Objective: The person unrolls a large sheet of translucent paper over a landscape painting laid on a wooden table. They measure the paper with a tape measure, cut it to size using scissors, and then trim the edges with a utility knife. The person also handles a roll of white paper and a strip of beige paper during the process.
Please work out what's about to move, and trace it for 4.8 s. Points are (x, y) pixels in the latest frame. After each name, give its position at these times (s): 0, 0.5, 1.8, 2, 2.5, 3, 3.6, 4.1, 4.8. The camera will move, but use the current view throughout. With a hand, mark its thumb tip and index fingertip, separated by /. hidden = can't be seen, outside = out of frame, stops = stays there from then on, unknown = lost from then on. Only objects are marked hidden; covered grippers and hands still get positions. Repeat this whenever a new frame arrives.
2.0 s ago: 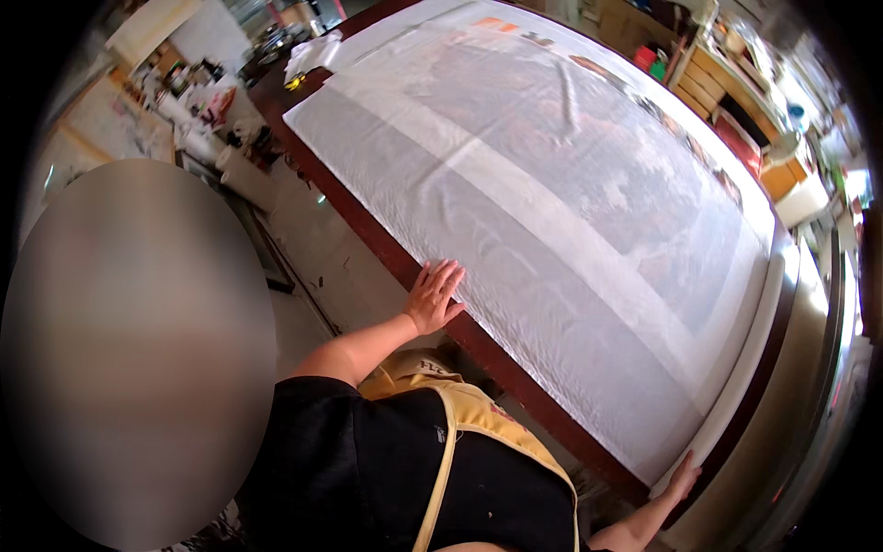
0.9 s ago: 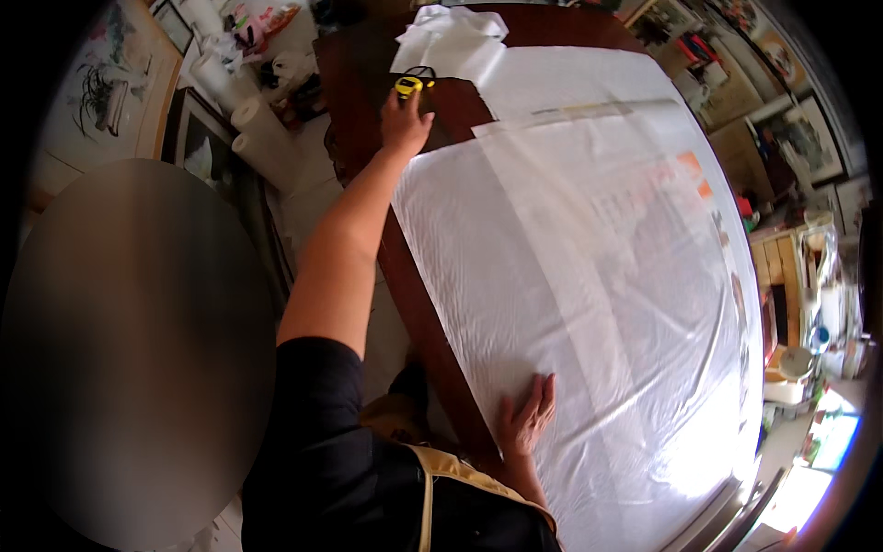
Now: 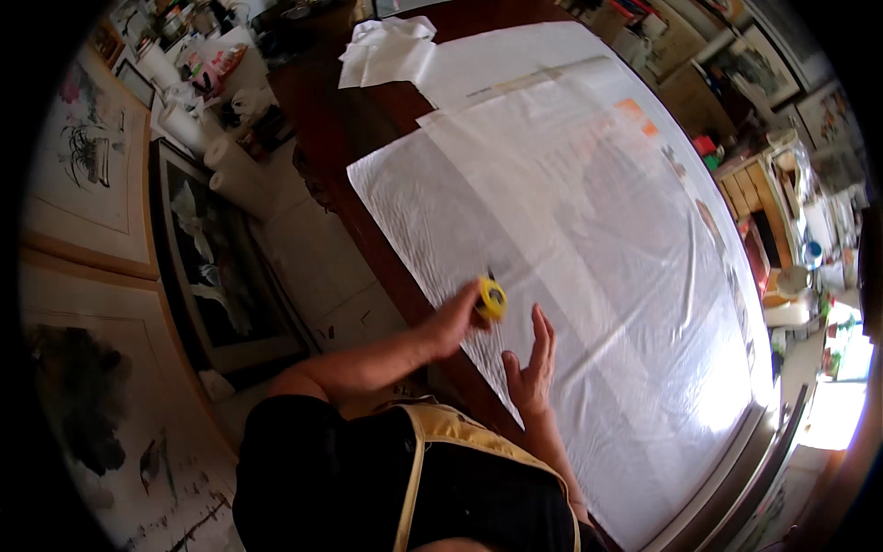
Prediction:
yellow tape measure: (490, 297) (558, 477) (599, 493) (593, 488) (589, 481) (594, 479) outside stops
left hand: (475, 284)/(494, 295) (562, 467)/(550, 464) (488, 337)/(478, 311) (501, 370)/(496, 341) (518, 418)/(523, 387) (512, 413)/(520, 388) (496, 361)/(483, 339) (489, 344)/(473, 324) (481, 342)/(465, 324)
right hand: (508, 346)/(532, 313) (542, 475)/(563, 452) (588, 474)/(591, 474) (580, 471)/(584, 472) (580, 467)/(583, 467) (572, 467)/(577, 469) (633, 542)/(638, 544) stops

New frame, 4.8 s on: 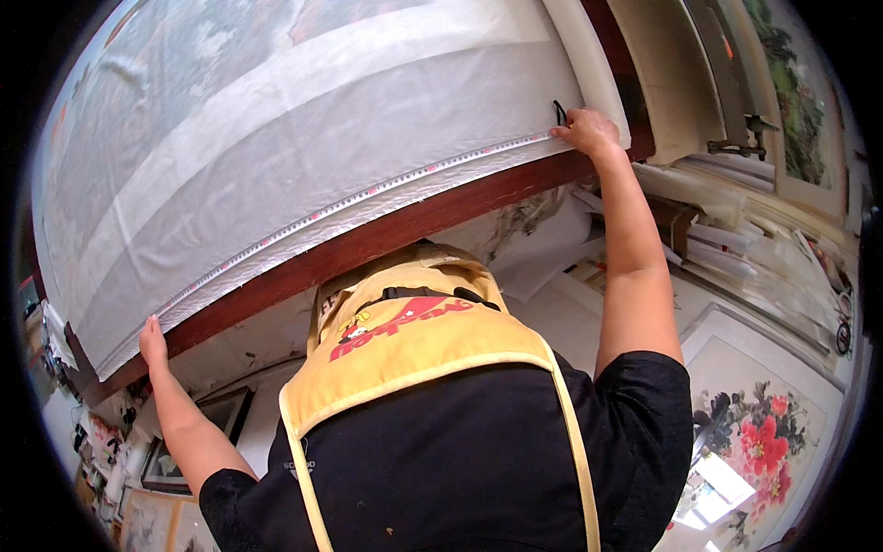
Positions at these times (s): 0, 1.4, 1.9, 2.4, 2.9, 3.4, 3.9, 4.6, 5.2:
yellow tape measure: (570, 126) (577, 132) (515, 144) (548, 151) (695, 165) (678, 116) (671, 120) stops
left hand: (153, 316)/(150, 319) (466, 180)/(480, 161) (475, 187)/(477, 164) (472, 196)/(477, 162) (459, 193)/(455, 165) (447, 190)/(447, 167) (454, 199)/(457, 172) (462, 198)/(462, 171) (464, 205)/(465, 177)
right hand: (553, 133)/(572, 125) (539, 135)/(555, 124) (486, 152)/(485, 141) (510, 154)/(507, 149) (666, 151)/(656, 152) (659, 122)/(669, 120) (624, 145)/(617, 142) (615, 144)/(608, 143) (615, 146)/(608, 146)

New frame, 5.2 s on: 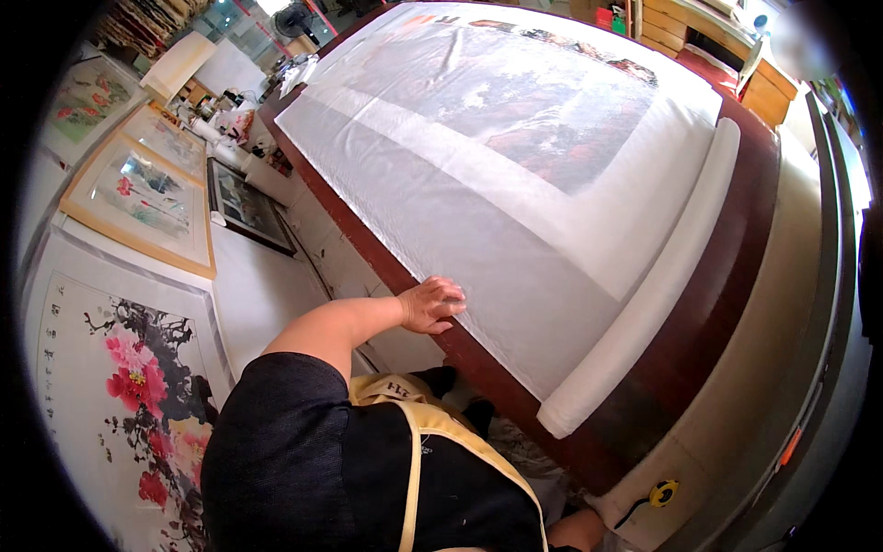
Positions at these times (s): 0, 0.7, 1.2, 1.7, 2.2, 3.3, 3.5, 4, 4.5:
large metal scissors: hidden hidden hidden (446, 427) (438, 368) (446, 353) (446, 349) (448, 350) (457, 336)
left hand: (447, 325)/(463, 309) (454, 322)/(469, 307) (451, 322)/(466, 307) (460, 314)/(475, 308) stops
right hand: (625, 485)/(622, 479) (636, 480)/(632, 473) (605, 505)/(602, 498) (419, 457)/(428, 452) (411, 379)/(419, 385) (421, 360)/(426, 367) (423, 355)/(426, 364) (424, 358)/(427, 366) (431, 345)/(435, 355)

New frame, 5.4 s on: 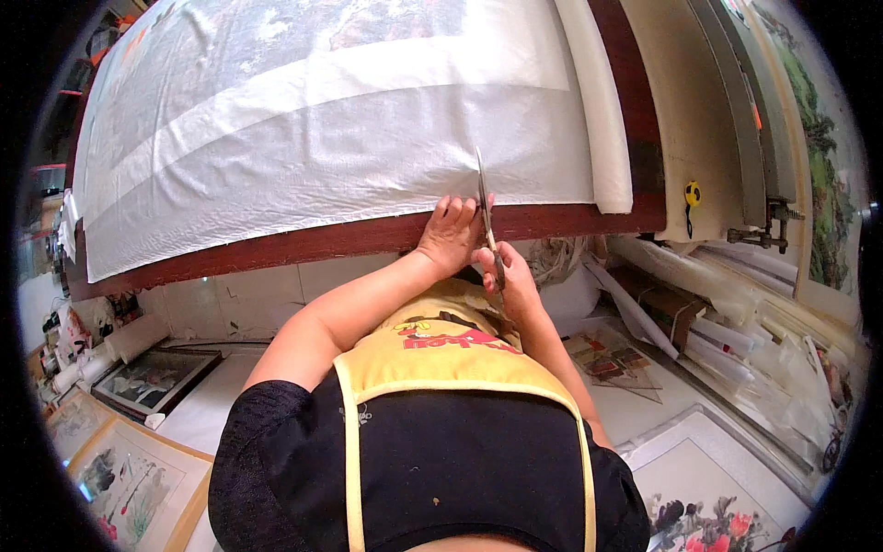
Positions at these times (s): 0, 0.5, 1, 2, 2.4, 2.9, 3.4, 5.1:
large metal scissors: (488, 225) (487, 218) (486, 213) (477, 95) (472, 59) (466, 21) (467, 20) outside
large translucent white sheet: (304, 94) (308, 89) (305, 87) (298, 46) (298, 38) (296, 29) (287, 37) (288, 36)
left hand: (479, 237)/(492, 197) (477, 242)/(489, 201) (475, 245)/(487, 208) (466, 256)/(484, 214) (465, 259)/(482, 215) (466, 238)/(483, 217) (461, 237)/(483, 222) (467, 247)/(485, 228)
right hand: (482, 250)/(489, 264) (487, 241)/(487, 253) (485, 239)/(484, 248) (471, 105)/(478, 126) (466, 66)/(470, 89) (458, 24)/(459, 44) (466, 21)/(465, 44) outside

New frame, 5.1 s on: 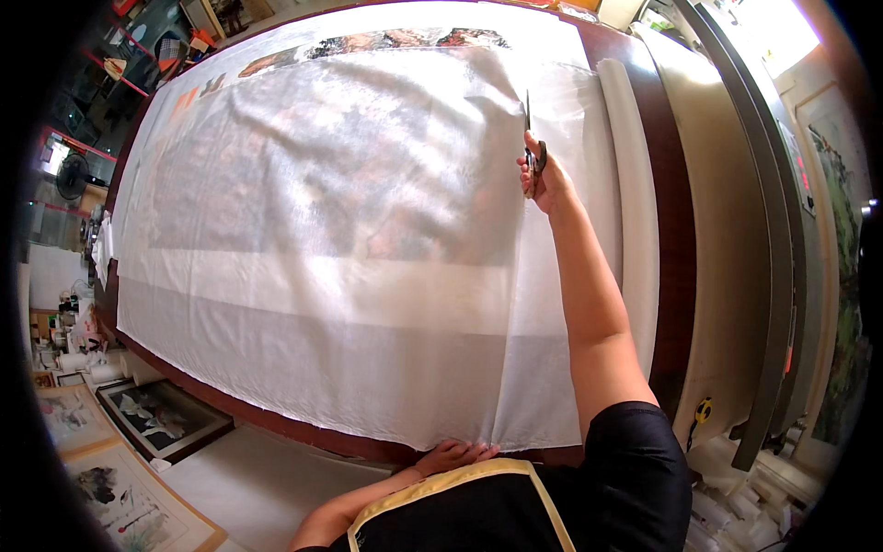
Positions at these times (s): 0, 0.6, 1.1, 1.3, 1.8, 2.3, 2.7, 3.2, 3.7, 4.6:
large metal scissors: (530, 135) (529, 126) (531, 95) (532, 81) (537, 58) (562, 34) (565, 33) (629, 199) (663, 495) hidden
large translucent white sheet: (324, 241) (326, 246) (327, 238) (328, 237) (335, 234) (321, 237) (335, 244) (315, 245) (343, 266) (311, 259)
left hand: (477, 458)/(495, 449) (477, 458)/(495, 450) (475, 454)/(497, 449) (472, 455)/(494, 450) (468, 455)/(489, 450) (469, 447)/(494, 445) (468, 450)/(492, 447) (467, 450)/(488, 444) (465, 448)/(473, 422) (553, 470)/(563, 455)
right hand: (527, 135)/(526, 161) (525, 121)/(525, 148) (524, 85)/(526, 111) (522, 70)/(525, 96) (528, 53)/(531, 69) (563, 34)/(558, 61) (564, 27)/(560, 46) (624, 236)/(619, 227) (630, 502)/(638, 495) (650, 400)/(643, 397)

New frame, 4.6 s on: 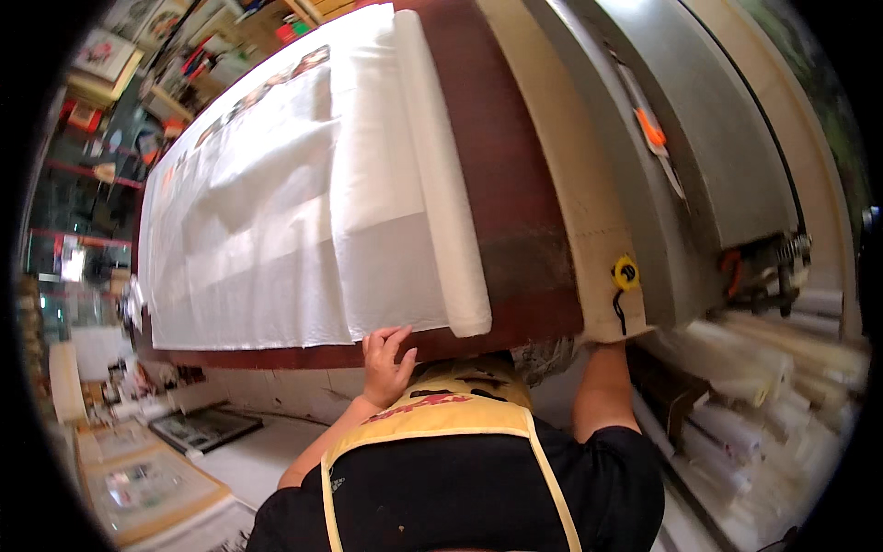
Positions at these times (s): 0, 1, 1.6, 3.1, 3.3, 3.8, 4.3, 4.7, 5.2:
roll of white translucent paper: (441, 166) (437, 170) (486, 156) (395, 203) (388, 212) (401, 218) (703, 410) (779, 508) (809, 442)
left hand: (412, 353)/(408, 330) (467, 261)/(430, 244) (518, 266)/(491, 244) (389, 198)/(405, 211) (365, 165)/(399, 171) (353, 188)/(410, 180) (542, 442)/(590, 419) (712, 412)/(729, 386) (667, 368)/(666, 359)
right hand: (615, 299)/(608, 298) (576, 329)/(571, 328) (532, 317)/(558, 282) (442, 369)/(471, 331) (438, 375)/(439, 345) (465, 402)/(507, 381) outside/(798, 474) unknown

